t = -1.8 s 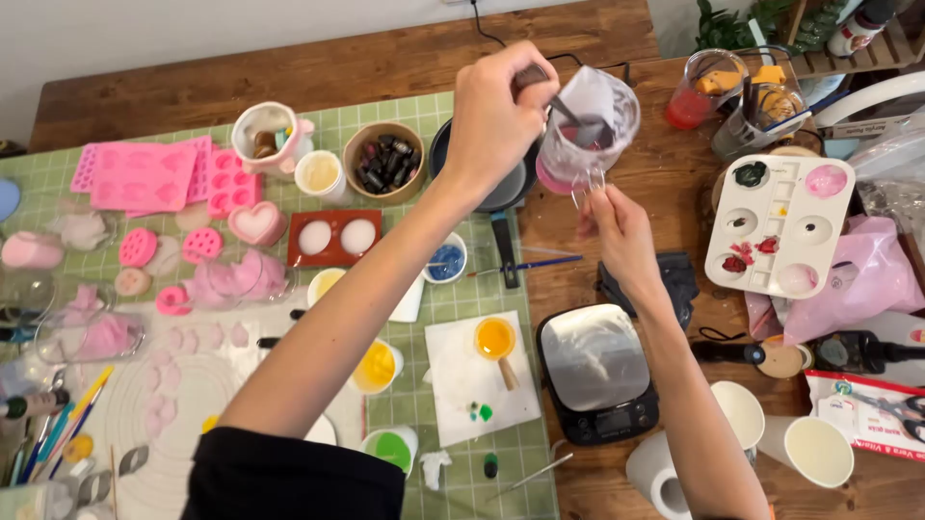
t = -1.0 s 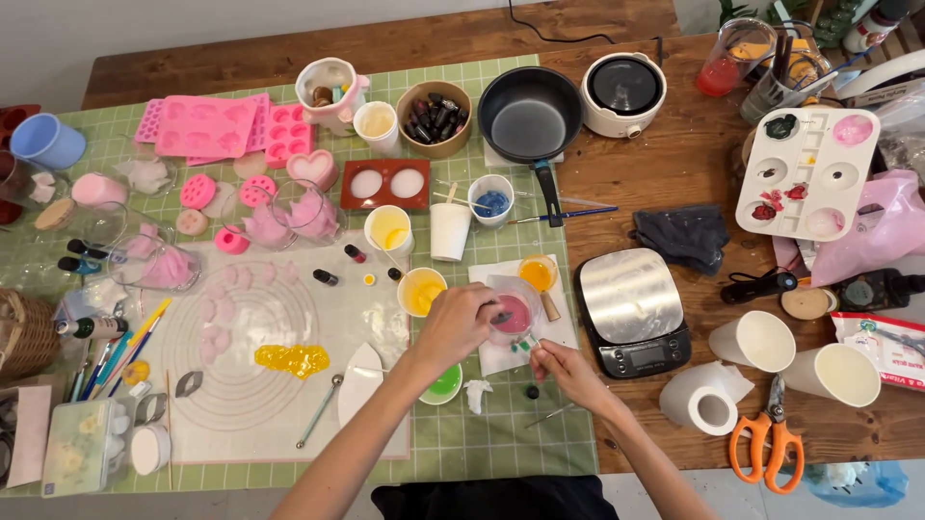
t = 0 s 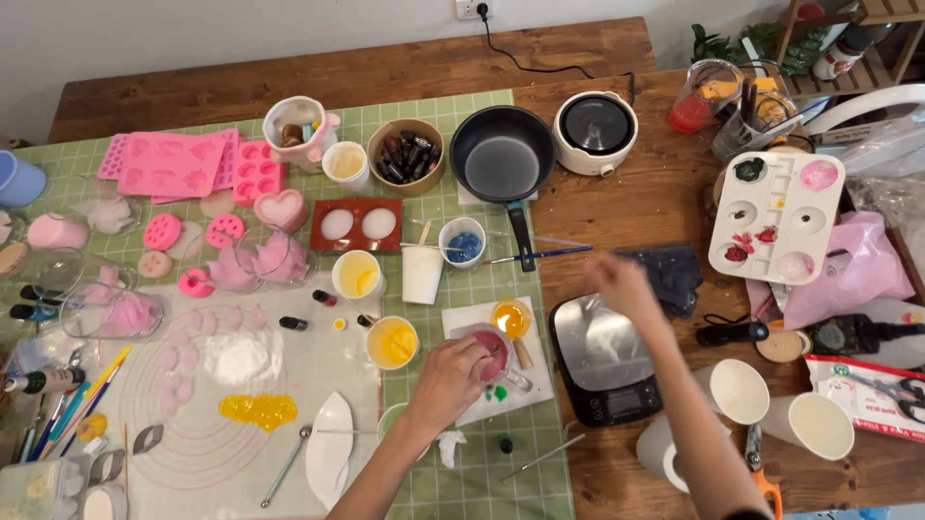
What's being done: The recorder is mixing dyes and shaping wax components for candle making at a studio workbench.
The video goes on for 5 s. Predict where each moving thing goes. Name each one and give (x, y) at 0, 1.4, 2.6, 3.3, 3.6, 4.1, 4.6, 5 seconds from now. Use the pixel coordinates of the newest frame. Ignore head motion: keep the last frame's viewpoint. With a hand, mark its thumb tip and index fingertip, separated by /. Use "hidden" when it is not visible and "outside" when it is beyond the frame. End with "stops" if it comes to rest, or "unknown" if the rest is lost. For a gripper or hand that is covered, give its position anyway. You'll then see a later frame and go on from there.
clear pitcher of pink wax: (490, 355) (490, 355) (490, 355) (490, 355) (503, 360) (480, 397) (492, 379) (492, 379)
metal spoon: hidden hidden hidden hidden (488, 338) (482, 401) (461, 412) (459, 406)
left hand: (483, 364)/(487, 359) (483, 335)/(489, 333) (490, 332)/(492, 331) (483, 345)/(486, 345) (470, 312)/(479, 320) (485, 409)/(484, 400) (458, 393)/(461, 394) (439, 376)/(450, 378)
right hand: (587, 270)/(584, 269) (611, 178)/(624, 179) (610, 194)/(625, 184) (533, 383)/(538, 359) (550, 392)/(567, 371) (519, 421)/(529, 402) (539, 427)/(546, 405) (544, 442)/(553, 421)

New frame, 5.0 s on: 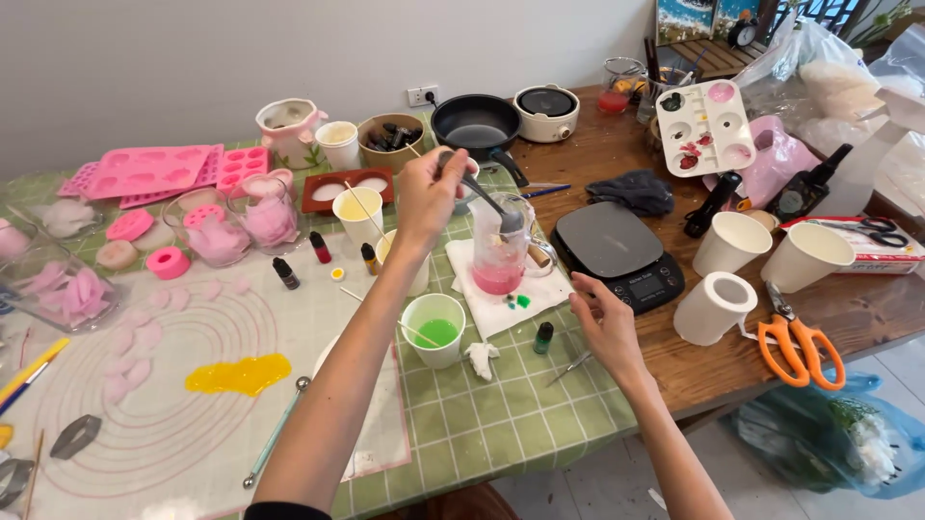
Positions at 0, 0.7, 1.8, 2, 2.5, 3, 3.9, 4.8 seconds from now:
metal spoon: (484, 195) (481, 186) (497, 229) (504, 238) stops
paper cup of green wax: (434, 328) (434, 328) (448, 337) stops
white stirring stick: (397, 322) (397, 322) (397, 322) (397, 322) (404, 331) (410, 341) hidden (411, 336)
left hand: (462, 149)/(471, 170) (435, 137)/(452, 162) (495, 231)/(480, 187) (317, 294)/(307, 260) (402, 343)/(402, 346) (407, 346)/(406, 349) (412, 344)/(406, 340) (414, 340)/(413, 347)
right hand: (573, 296)/(577, 274) (561, 331)/(560, 308) (425, 369)/(449, 301) (428, 367)/(448, 305) (430, 379)/(433, 315) stops

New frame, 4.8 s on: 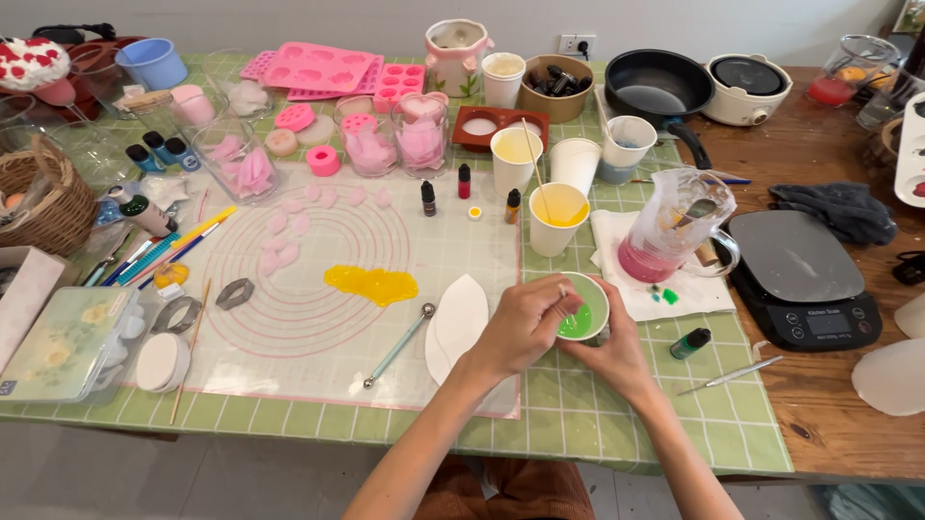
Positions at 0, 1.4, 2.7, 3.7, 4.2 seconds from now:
white stirring stick: (562, 293) (508, 282) (439, 109) (473, 134) (473, 134)
left hand: (579, 299)/(570, 306) (507, 269)/(513, 282) (408, 91)/(429, 105) (450, 351)/(428, 327) (481, 349)/(455, 321)
right hand: (557, 340)/(584, 278) (553, 342)/(586, 279) (562, 328)/(595, 276) (563, 323)/(601, 266) (565, 346)/(602, 279)

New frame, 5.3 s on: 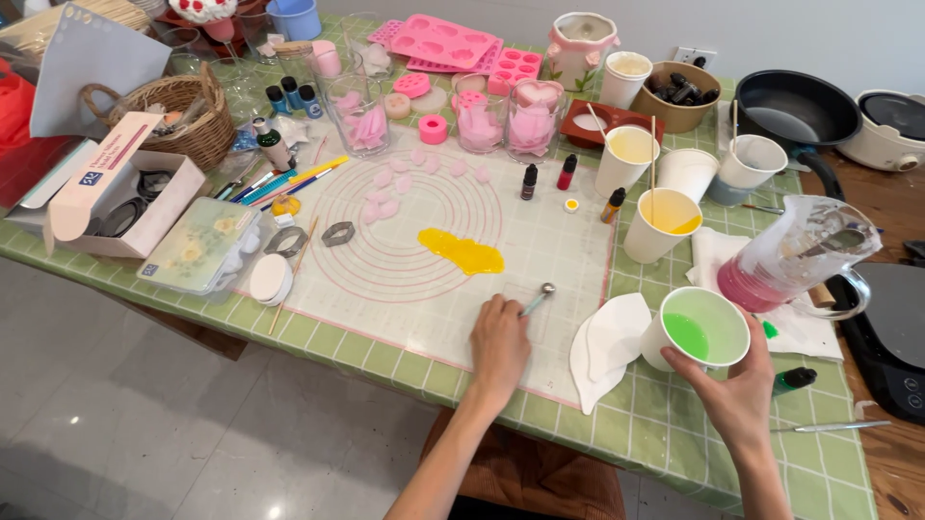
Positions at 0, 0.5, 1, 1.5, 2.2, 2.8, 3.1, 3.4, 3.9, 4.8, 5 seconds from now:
paper cup of green wax: (699, 331) (698, 335) (577, 332) (437, 304) (357, 266) (435, 170) (455, 172) (461, 166) (578, 224) (575, 239) (576, 240)
teal ball-tipped tool: (530, 305) (599, 299) (575, 285) stops
left hand: (522, 321)/(520, 315) (591, 316)/(596, 298) (581, 386)/(562, 291) (439, 344)/(426, 270) (370, 298)/(342, 238) (437, 206)/(431, 147) (448, 204)/(456, 144) (454, 200)/(459, 146) (570, 264)/(569, 192) (457, 178)/(461, 157) (456, 179)/(462, 166)
right hand: (669, 353)/(719, 302) (667, 359)/(713, 306) (562, 368)/(592, 299) (550, 377)/(567, 310) (564, 371)/(568, 346) (564, 367)/(565, 349) (564, 369)/(565, 352) (566, 368)/(567, 351) (550, 264)/(595, 215) (547, 269)/(583, 231) (549, 271)/(585, 233)

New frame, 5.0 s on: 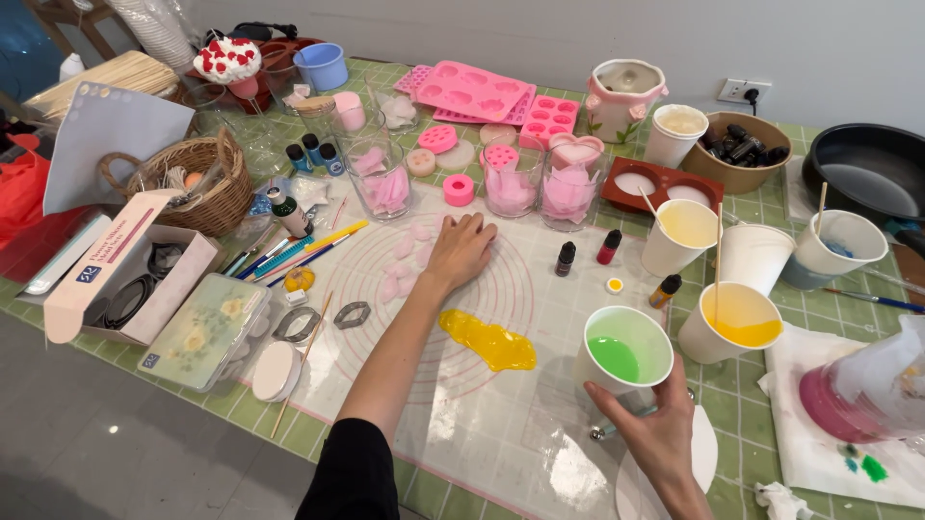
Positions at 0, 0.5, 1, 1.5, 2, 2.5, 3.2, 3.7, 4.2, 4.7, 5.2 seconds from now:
pale pink wax petals: (409, 257) (401, 245) (385, 235) (384, 251) stops
left hand: (485, 250)/(492, 235) (396, 228)/(399, 209) (423, 267)/(433, 249) (422, 281)/(436, 264) (430, 327)/(448, 291) (433, 325)/(449, 293) (430, 338)/(448, 299) (421, 341)/(434, 298) stops

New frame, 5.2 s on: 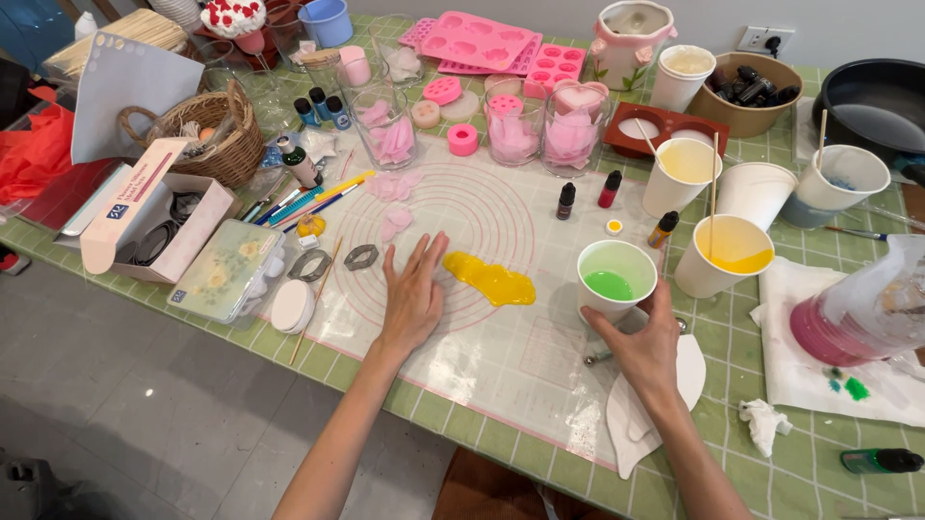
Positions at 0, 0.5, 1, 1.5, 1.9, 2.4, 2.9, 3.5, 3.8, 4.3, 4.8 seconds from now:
left hand: (430, 282)/(438, 236) (439, 285)/(436, 229) (443, 288)/(446, 234) (448, 293)/(457, 241) (450, 298)/(465, 249) (451, 301)/(472, 254) (448, 302)/(467, 256) (471, 326)/(481, 270) (470, 331)/(486, 279) (475, 333)/(499, 285) (498, 343)/(520, 289)

